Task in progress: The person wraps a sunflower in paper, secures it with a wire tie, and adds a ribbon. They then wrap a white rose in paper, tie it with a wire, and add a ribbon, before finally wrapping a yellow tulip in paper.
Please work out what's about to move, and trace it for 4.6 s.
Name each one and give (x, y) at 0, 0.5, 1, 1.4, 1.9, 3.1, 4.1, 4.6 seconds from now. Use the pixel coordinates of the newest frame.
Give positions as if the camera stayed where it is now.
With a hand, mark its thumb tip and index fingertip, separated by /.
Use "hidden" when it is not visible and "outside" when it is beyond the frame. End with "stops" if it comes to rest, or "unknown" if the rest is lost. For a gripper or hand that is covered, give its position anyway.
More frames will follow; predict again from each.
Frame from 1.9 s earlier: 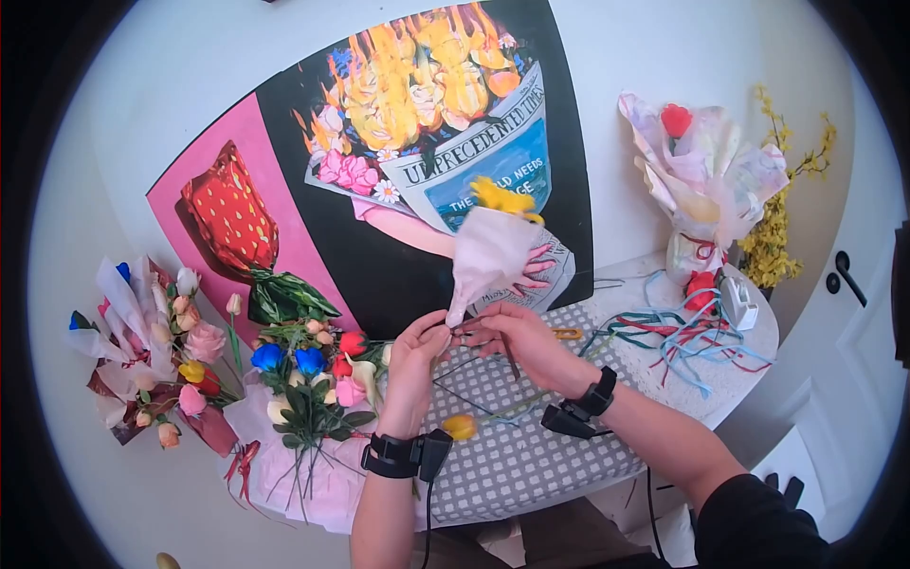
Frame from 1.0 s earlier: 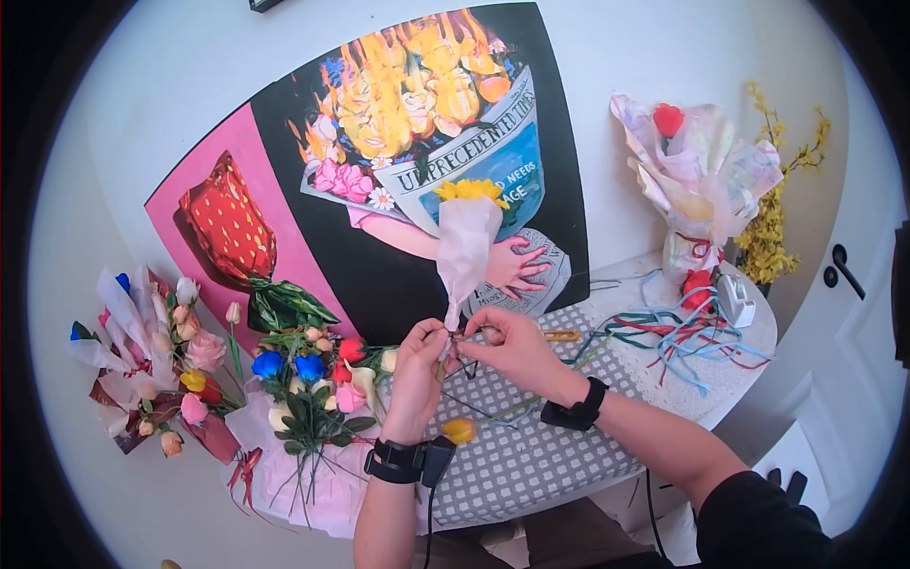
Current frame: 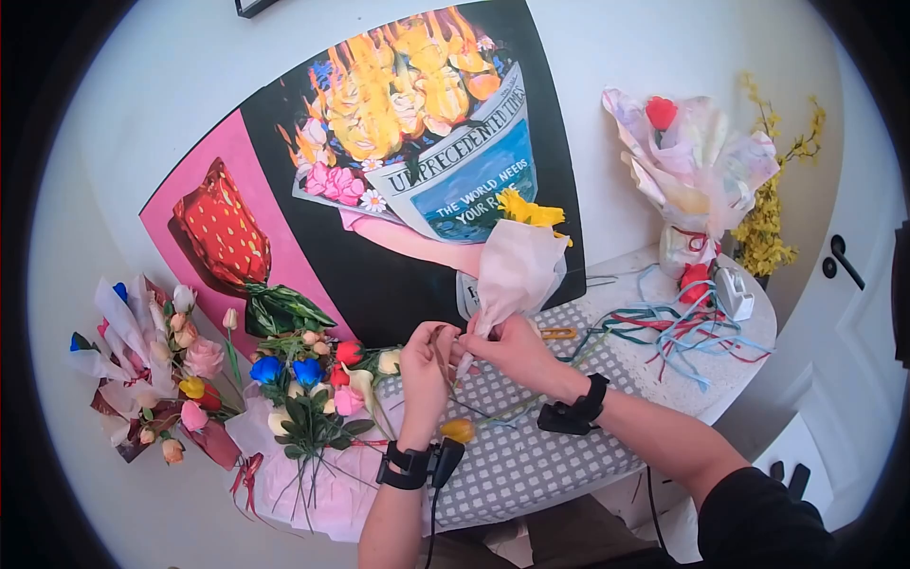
paper-wrapped sunflower: (516, 265) (514, 275) (521, 274) (543, 267) (561, 278) (539, 272) (551, 263) (521, 269)
brown ribbon: (442, 356) (459, 354) (467, 359) (472, 342) (492, 348) (480, 361) (478, 349) (471, 352)
left hand: (449, 327)/(456, 330) (453, 336)/(465, 346) (457, 346)/(466, 348) (457, 337)/(474, 341) (484, 347)/(489, 348) (471, 350)/(479, 353) (471, 347)/(480, 349) (456, 340)/(467, 341)
right hand: (465, 336)/(469, 340) (460, 346)/(465, 351) (461, 341)/(467, 346) (473, 316)/(477, 326) (483, 304)/(483, 316) (474, 317)/(487, 333) (484, 303)/(498, 316) (469, 334)/(477, 340)

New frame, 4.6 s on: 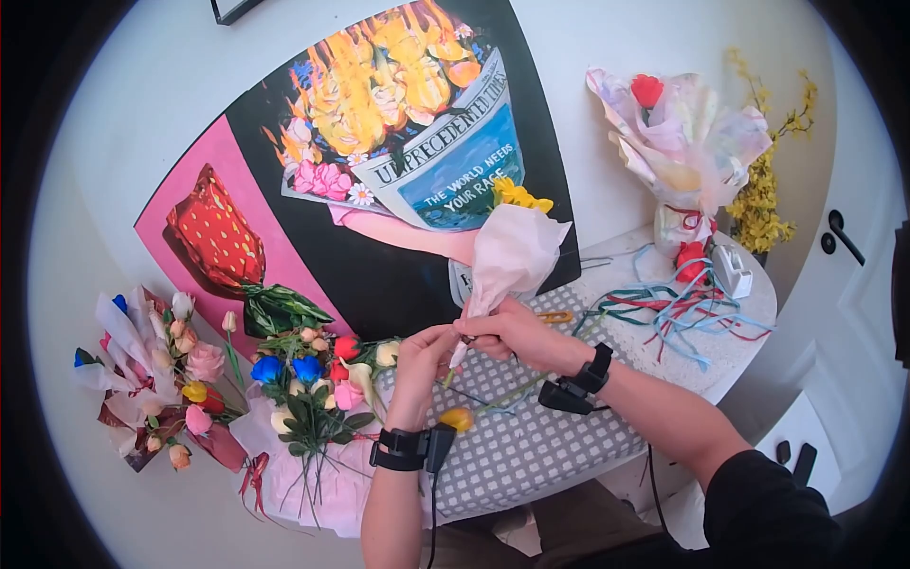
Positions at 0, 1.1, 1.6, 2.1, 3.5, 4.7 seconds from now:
paper-wrapped sunflower: (509, 253) (488, 265) (436, 255) (455, 254) (406, 257) (448, 254)
brown ribbon: (465, 340) (464, 352) (433, 343) (439, 348) (431, 352) (453, 337)
left hand: (450, 329)/(462, 329) (432, 323)/(445, 331) (407, 317)/(421, 321) (415, 315)/(431, 323) (432, 319)/(453, 313) (421, 311)/(440, 324)
right hand: (460, 321)/(469, 328) (456, 339)/(462, 343) (447, 347)/(448, 352) (451, 351)/(450, 357) (450, 336)/(447, 304) (467, 315)/(460, 328)

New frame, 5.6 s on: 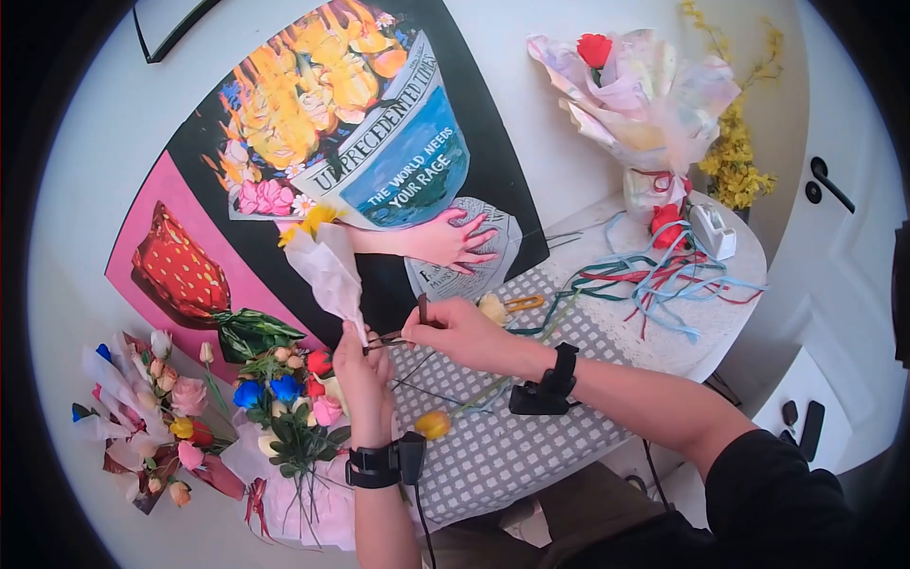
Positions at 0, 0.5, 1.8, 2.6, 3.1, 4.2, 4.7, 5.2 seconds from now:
paper-wrapped sunflower: (328, 270) (343, 242) (353, 242) (344, 250) (407, 235) (381, 243) (366, 244) (377, 236)
brown ribbon: (390, 340) (390, 331) (395, 329) (389, 313) (412, 291) (399, 314) (394, 308) (397, 300)
left hand: (344, 321)/(366, 335) (351, 324)/(352, 310) (385, 333)/(387, 329) (360, 322)/(368, 327) (410, 328)/(416, 336) (383, 324)/(395, 331) (382, 323)/(394, 329) (394, 318)/(411, 325)
right hand: (408, 331)/(406, 338) (412, 303)/(401, 323) (416, 305)/(419, 316) (404, 339)/(389, 336) (422, 296)/(422, 289) (402, 322)/(402, 323) (399, 330)/(402, 321) (406, 315)/(407, 313)

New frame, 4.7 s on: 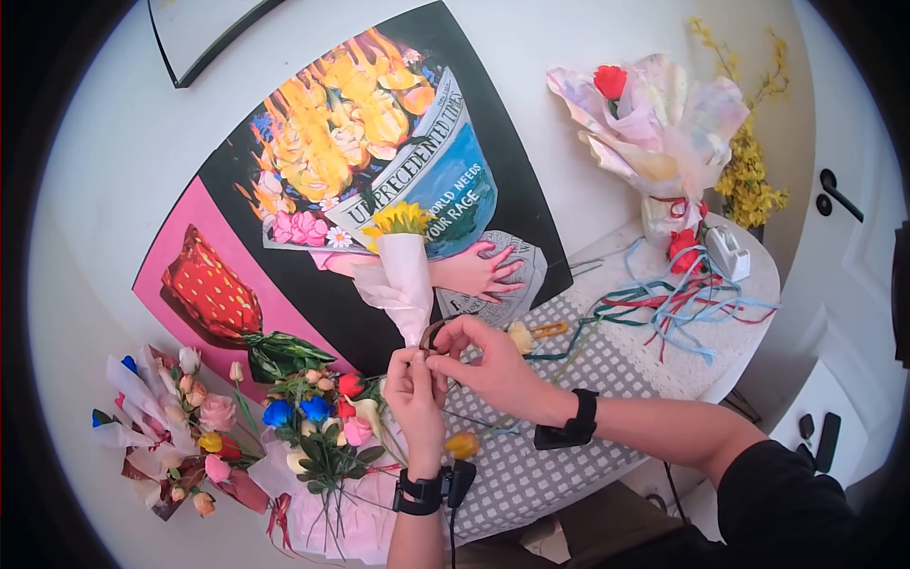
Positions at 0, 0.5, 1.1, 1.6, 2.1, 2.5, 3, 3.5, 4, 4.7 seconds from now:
paper-wrapped sunflower: (402, 277) (415, 272) (489, 420) (483, 413) (487, 417) (482, 418) (478, 416) (467, 411) stops
brown ribbon: (429, 337) (433, 331) (529, 446) (531, 445) (528, 448) (535, 450) (524, 460) (519, 455) (519, 450) (525, 458)
left hand: (418, 351)/(429, 357) (431, 347)/(446, 353) (543, 463)/(543, 457) (538, 458)/(538, 455) (539, 460)/(542, 456) (527, 454)/(534, 452) (522, 456)/(526, 454) (522, 462)/(522, 458) stops
right hand: (435, 358)/(436, 349) (442, 345)/(443, 343) (545, 452)/(552, 451) (545, 461)/(545, 445) (541, 445)/(536, 443) (545, 454)/(541, 450) (535, 471)/(532, 461) (531, 462)/(535, 451) (533, 452)/(527, 438) (541, 454)/(544, 450)

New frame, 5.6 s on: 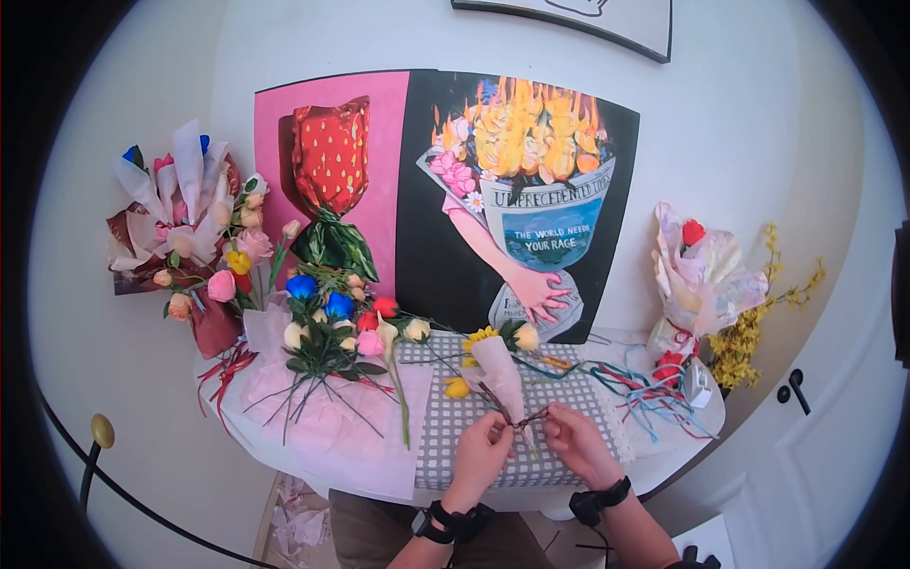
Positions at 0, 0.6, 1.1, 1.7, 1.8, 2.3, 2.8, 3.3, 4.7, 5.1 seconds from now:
right hand: (556, 407)/(550, 410) (558, 405)/(553, 406) (551, 408)/(547, 409) (525, 413)/(523, 410) (522, 413)/(521, 408) (526, 426)/(529, 424) (526, 430)/(529, 431) (528, 436)/(532, 433) (533, 431)/(529, 430) (531, 429)/(528, 426)

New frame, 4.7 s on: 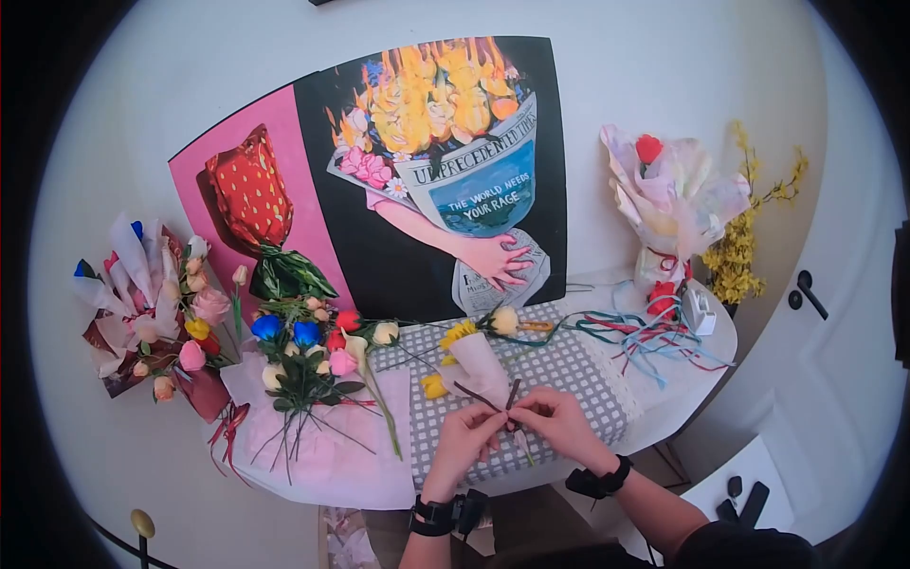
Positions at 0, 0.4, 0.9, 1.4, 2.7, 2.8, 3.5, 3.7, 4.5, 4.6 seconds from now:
brown ribbon: (508, 411) (503, 414) (506, 416) (503, 411) (494, 424) (496, 425) (494, 425) (494, 423) (500, 419) (498, 417)
left hand: (503, 417)/(508, 421) (500, 417)/(505, 414) (499, 418)/(504, 416) (497, 418)/(499, 413) (499, 420)/(500, 416) (498, 420)/(500, 416) (500, 423)/(501, 418) (502, 424)/(501, 417) (490, 417)/(491, 412) (482, 415)/(483, 409)

